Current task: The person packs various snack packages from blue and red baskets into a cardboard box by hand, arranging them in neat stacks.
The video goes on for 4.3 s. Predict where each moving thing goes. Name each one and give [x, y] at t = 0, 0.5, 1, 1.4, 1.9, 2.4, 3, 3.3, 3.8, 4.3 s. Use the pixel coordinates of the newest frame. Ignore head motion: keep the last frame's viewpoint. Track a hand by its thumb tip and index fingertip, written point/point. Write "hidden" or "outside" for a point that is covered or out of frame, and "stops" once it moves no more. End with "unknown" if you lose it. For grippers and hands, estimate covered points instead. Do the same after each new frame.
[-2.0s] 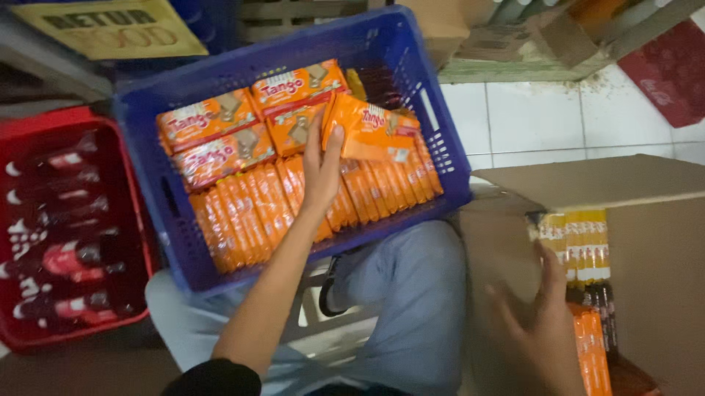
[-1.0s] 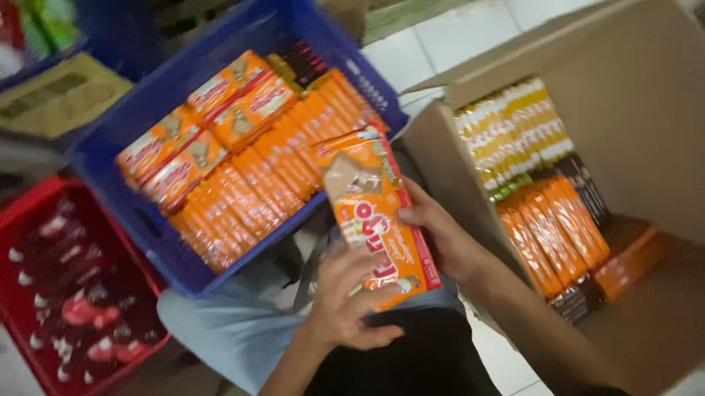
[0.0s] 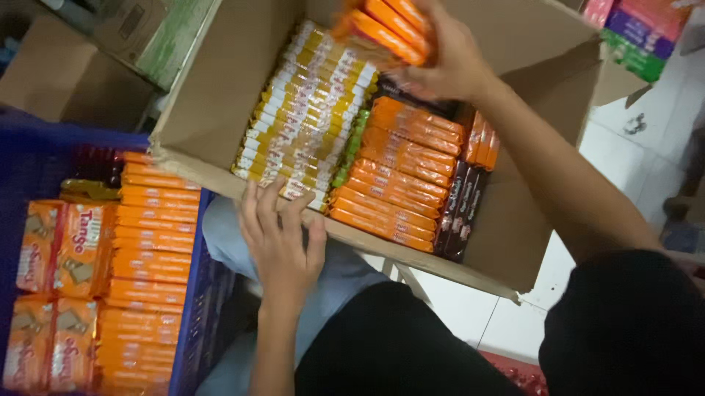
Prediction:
bunch of orange Tango wafer packs: [386, 30] [411, 97] [372, 84] [203, 97] [429, 101] stops
bunch of orange Tango wafer packs: [86, 247] [86, 247] [86, 247] [86, 247] [86, 247] [86, 247] [86, 247] [88, 235] [64, 253] [49, 291]
left hand: [318, 222]/[310, 201] [315, 221]/[308, 204] [268, 253]/[257, 233] [122, 352]/[101, 341] [227, 257]/[201, 231] [206, 350]/[206, 338] [70, 294]/[45, 285] [75, 267]/[60, 292] [75, 287]/[59, 306] [67, 321]/[53, 342]
right hand: [400, 75]/[407, 13] [403, 113]/[403, 72] [339, 94]/[351, 64] [145, 117]/[152, 99] [190, 130]/[174, 110] [235, 219]/[196, 166] [236, 206]/[206, 159] [238, 198]/[220, 148] [228, 203]/[207, 152] [190, 234]/[164, 189]

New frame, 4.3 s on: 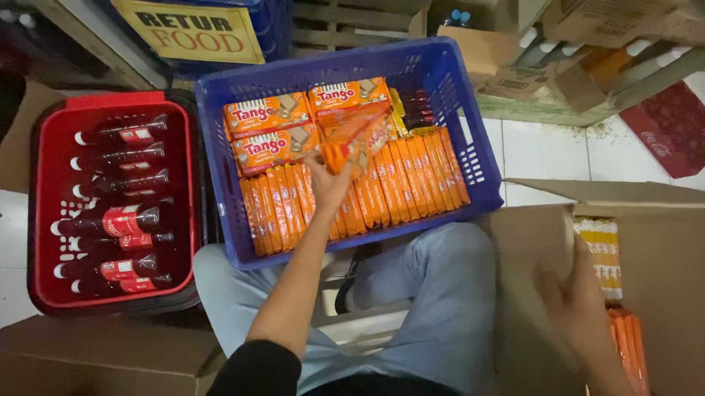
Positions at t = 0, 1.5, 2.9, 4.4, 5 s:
bunch of orange Tango wafer packs: [356, 137] [410, 333] outside outside outside
left hand: [353, 166]/[326, 159] [337, 270]/[333, 256] [620, 368]/[601, 360] [587, 357]/[569, 353] [593, 354]/[570, 351]
right hand: [544, 269]/[559, 231] [381, 341]/[392, 280] outside [656, 358]/[679, 364] [657, 351]/[681, 363]

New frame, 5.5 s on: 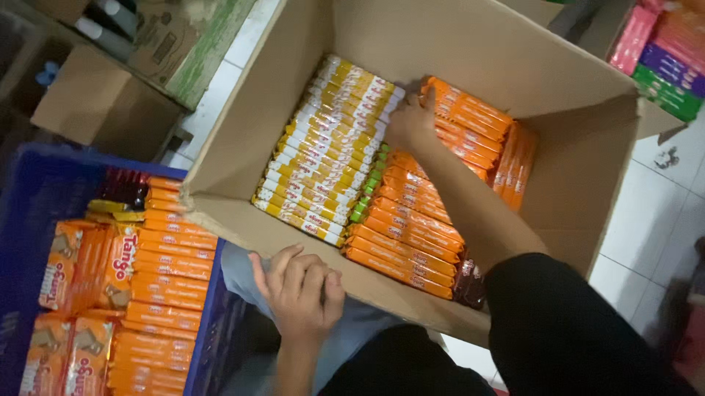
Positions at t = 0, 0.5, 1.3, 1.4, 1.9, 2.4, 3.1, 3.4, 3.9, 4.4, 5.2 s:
bunch of orange Tango wafer packs: [89, 355] [89, 355] [89, 355] [89, 355] [89, 355] [89, 355] [89, 355] outside outside outside outside
left hand: [330, 275]/[328, 279] [328, 274]/[320, 279] [330, 272]/[326, 279] [306, 278]/[304, 287] [263, 290]/[262, 296] [290, 329]/[283, 315] [78, 390]/outside [71, 370]/outside [71, 394]/outside outside outside
right hand: [388, 130]/[395, 117] [384, 167]/[389, 152] [342, 209]/[344, 185] [328, 216]/[327, 193] [311, 249]/[321, 233] [275, 257]/[261, 228] [357, 179]/[350, 147] [414, 91]/[404, 73] [387, 159]/[377, 138] [304, 223]/[297, 184] [284, 245]/[279, 213]

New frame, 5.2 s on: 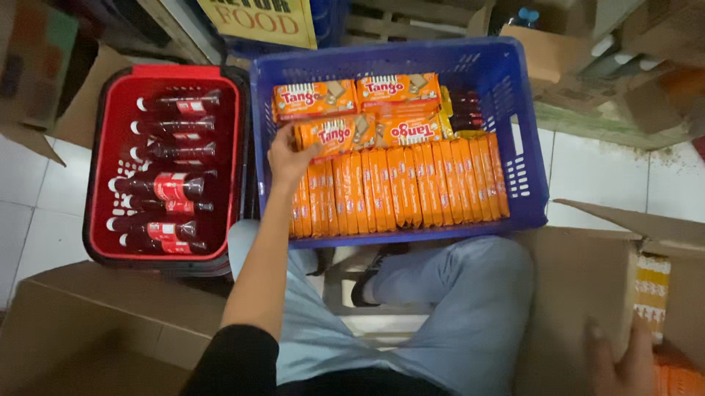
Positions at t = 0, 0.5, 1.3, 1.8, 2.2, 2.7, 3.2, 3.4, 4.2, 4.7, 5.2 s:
bunch of orange Tango wafer packs: [336, 135] [337, 140] [373, 280] [488, 339] outside outside [624, 315] [610, 315] [589, 316] stops
left hand: [321, 145]/[294, 128] [343, 162]/[314, 145] [344, 309]/[328, 264] [415, 342]/[417, 262] outside/[690, 318] outside outside/[622, 395] stops
right hand: [595, 331]/[612, 313] [596, 333]/[616, 310] [445, 266]/[438, 240] outside/[573, 325] outside outside [583, 323]/[618, 306] [568, 316]/[604, 295] [582, 291]/[587, 269] [580, 294]/[587, 266] [604, 303]/[578, 280]

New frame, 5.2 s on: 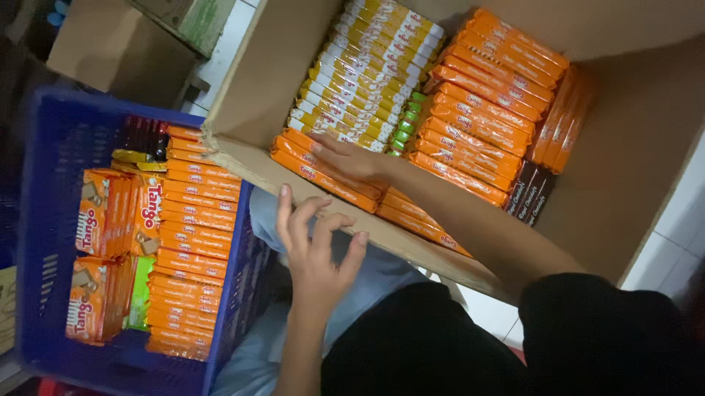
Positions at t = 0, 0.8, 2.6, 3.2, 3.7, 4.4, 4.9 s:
bunch of orange Tango wafer packs: [326, 171] [311, 170] stops
bunch of orange Tango wafer packs: [93, 299] [93, 299] [60, 313] [80, 343] [145, 371] outside outside
left hand: [364, 237]/[349, 231] [346, 261]/[329, 239] [35, 346]/[83, 327] [80, 390]/[95, 360] outside/[140, 385] [169, 394]/[157, 389] outside
right hand: [309, 152]/[307, 138] [262, 204]/[245, 169] [284, 174]/[287, 132] [258, 205]/[241, 172] [165, 387]/[126, 337] outside/[72, 361] [127, 381]/[91, 354]

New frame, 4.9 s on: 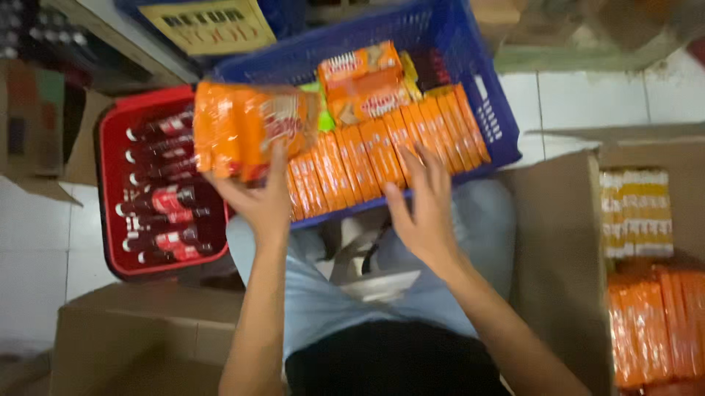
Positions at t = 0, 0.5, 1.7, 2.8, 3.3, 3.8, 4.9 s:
bunch of orange Tango wafer packs: [256, 130] [315, 137] outside [656, 235] [681, 248] [681, 248] [641, 244]
left hand: [283, 159]/[214, 151] [308, 150]/[264, 153] [648, 184]/[675, 153] [617, 217]/[596, 212] [622, 211]/[608, 213] outside [671, 218]/[691, 214]
right hand: [389, 191]/[401, 154] [416, 163]/[429, 136] outside/[704, 217] [577, 242]/[615, 226] [699, 248]/[668, 251] outside [562, 279]/[605, 230]

